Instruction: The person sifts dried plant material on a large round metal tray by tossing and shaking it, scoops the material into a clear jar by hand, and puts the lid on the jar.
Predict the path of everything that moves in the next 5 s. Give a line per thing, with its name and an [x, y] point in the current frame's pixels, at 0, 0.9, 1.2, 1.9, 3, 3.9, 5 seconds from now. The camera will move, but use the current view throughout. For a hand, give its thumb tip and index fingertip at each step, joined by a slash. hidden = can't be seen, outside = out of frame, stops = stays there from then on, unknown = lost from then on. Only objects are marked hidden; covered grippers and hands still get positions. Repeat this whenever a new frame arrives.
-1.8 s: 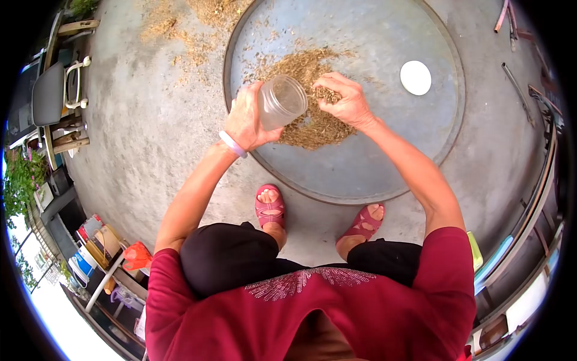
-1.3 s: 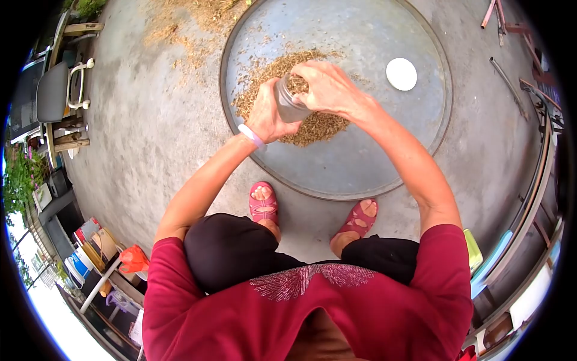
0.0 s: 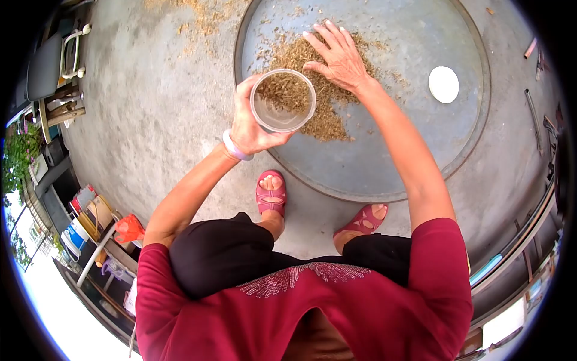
clear plastic jar: [282, 102] [310, 103] [329, 116] [288, 114] [293, 112] [328, 104] [226, 68]
pile of dried plant material: [316, 86] [326, 105] [321, 111] [325, 88] [328, 101] [340, 115] [287, 114]
left hand: [294, 130]/[261, 77] [308, 130]/[288, 83] [339, 138]/[317, 84] [300, 151]/[273, 91] [301, 143]/[273, 89] [329, 136]/[305, 80] [249, 93]/[205, 59]
right hand: [305, 69]/[306, 34] [344, 94]/[345, 84] [332, 129]/[332, 104] [349, 119]/[360, 74] [344, 102]/[334, 94] [386, 94]/[390, 68] [337, 154]/[315, 126]

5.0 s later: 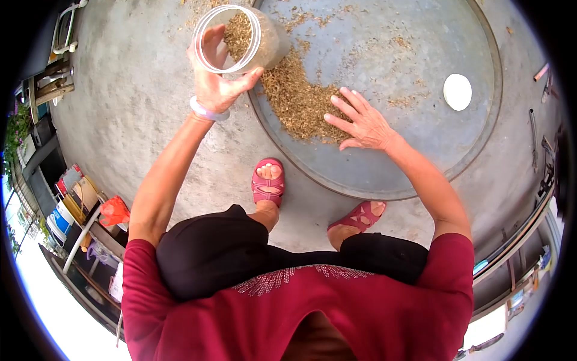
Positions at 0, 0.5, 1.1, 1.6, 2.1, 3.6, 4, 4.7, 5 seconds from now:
clear plastic jar: [240, 42] [231, 58] [356, 94] [377, 119] [366, 111] [219, 47] [245, 60] [362, 104] [386, 121]
pile of dried plant material: [299, 101] [286, 96] [342, 110] [316, 121] [316, 121] [287, 89] [296, 103] [421, 119] [330, 121]
left hand: [263, 73]/[215, 29] [255, 91]/[204, 44] [348, 124]/[336, 64] [381, 145]/[373, 81] [365, 150]/[349, 79] [246, 80]/[192, 38] [271, 99]/[216, 45] [355, 133]/[345, 71] [379, 147]/[378, 87]
right hand: [346, 148]/[327, 116] [297, 123]/[280, 108] [407, 104]/[408, 89] [392, 127]/[399, 109] [425, 104]/[441, 85] [281, 136]/[259, 96] [296, 121]/[285, 117] [399, 118]/[412, 92] [399, 142]/[411, 118]

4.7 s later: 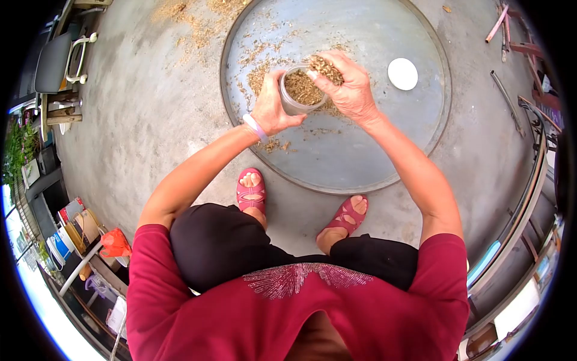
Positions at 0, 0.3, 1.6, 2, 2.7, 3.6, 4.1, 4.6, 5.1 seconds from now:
clear plastic jar: [302, 91] [321, 96] [217, 71] [234, 83] [313, 89] [312, 82] [303, 71] [397, 199] [404, 218]
white round jar lid: [402, 74] [402, 74] [402, 74] [402, 74] [402, 74] [402, 74] [402, 72] [437, 113] [431, 115]
pile of dried plant material: [325, 69] [264, 91] [259, 113] [272, 66] [264, 71] stops
left hand: [303, 116]/[283, 70] [325, 121]/[308, 73] [230, 87]/[194, 59] [246, 103]/[215, 68] [317, 116]/[292, 68] [325, 122]/[295, 67] [313, 103]/[284, 53] [391, 206]/[423, 181] [398, 218]/[422, 200]
right hand: [313, 77]/[318, 59] [323, 97]/[322, 75] [254, 92]/[253, 83] [278, 50]/[281, 48] [328, 38]/[311, 67] [404, 90]/[413, 85] [394, 84]/[409, 57] [432, 117]/[445, 105] [417, 125]/[432, 111]

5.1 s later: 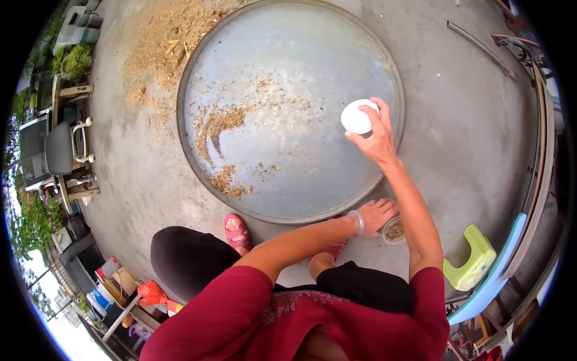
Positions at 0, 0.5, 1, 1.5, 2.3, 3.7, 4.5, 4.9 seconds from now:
white round jar lid: [360, 116] [446, 138] [446, 143] stops
large round metal tray: [290, 111] [290, 111] [289, 110] [284, 118] [258, 111] [290, 129] [263, 79] [283, 123]
pile of dried plant material: [218, 129] [218, 129] [218, 129] [211, 131] [193, 62] [185, 57] outside [226, 66]
left hand: [378, 233]/[399, 207] [225, 161]/[218, 141] [200, 157]/[193, 163] [178, 155]/[179, 160] [126, 136]/[133, 147] [135, 165]/[142, 166] [127, 175]/[133, 174] [166, 180]/[169, 184]
right hand: [351, 133]/[363, 110] [455, 124]/[445, 135] [409, 104]/[414, 112] [401, 111]/[408, 118] [403, 104]/[407, 111] [466, 106]/[476, 107] [435, 113]/[441, 114] [408, 122]/[417, 124]

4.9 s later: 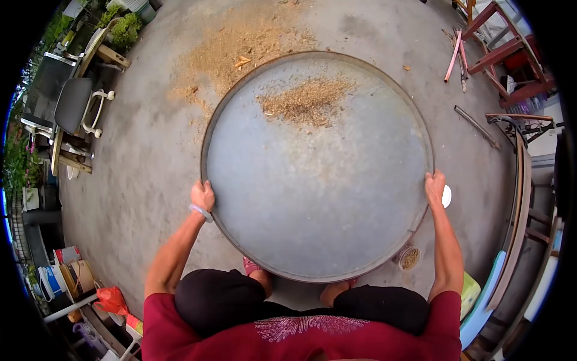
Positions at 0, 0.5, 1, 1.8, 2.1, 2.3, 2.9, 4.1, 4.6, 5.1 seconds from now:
clear plastic jar: [407, 257] [407, 257] [407, 257] [423, 220] [342, 166] [315, 159] [310, 153] stops
pile of dried plant material: [307, 99] [299, 111] [299, 110] [299, 110] [299, 110] [299, 110] [286, 113] [268, 109] [266, 96] [266, 96]
left hand: [207, 180]/[207, 186] [216, 184]/[214, 191] [216, 181]/[211, 191] [233, 167]/[222, 149] [255, 164]/[244, 123] [261, 169]/[244, 126] [259, 165]/[244, 126] unknown
right hand: [428, 174]/[432, 176] [410, 168]/[415, 171] [414, 172]/[413, 175] [422, 227]/[437, 203] [342, 175]/[335, 142] [313, 169]/[305, 139] [295, 96]/[298, 81] [265, 104]/[267, 101] [295, 138]/[297, 134] [298, 155]/[299, 147]

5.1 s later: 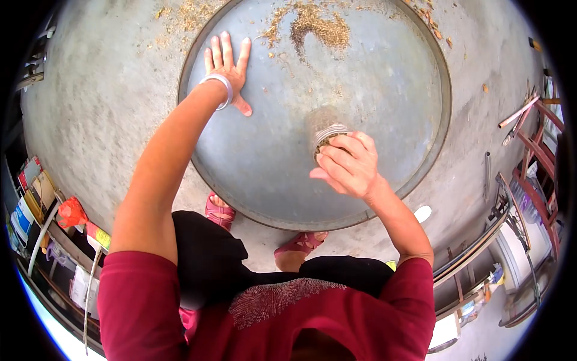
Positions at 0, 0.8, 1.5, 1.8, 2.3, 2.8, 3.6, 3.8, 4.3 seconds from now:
pile of dried plant material: [311, 29] [290, 18] [290, 17] [299, 21] [299, 21] [299, 21] [284, 14] [294, 18] [270, 20]
right hand: [321, 168]/[328, 159] [282, 47]/[306, 0] [290, 4]/[303, 4] [341, 13]/[344, 29] [323, 151]/[334, 140] [346, 132]/[351, 116] [291, 39]/[294, 7] [317, 48]/[344, 9] [268, 25]/outside

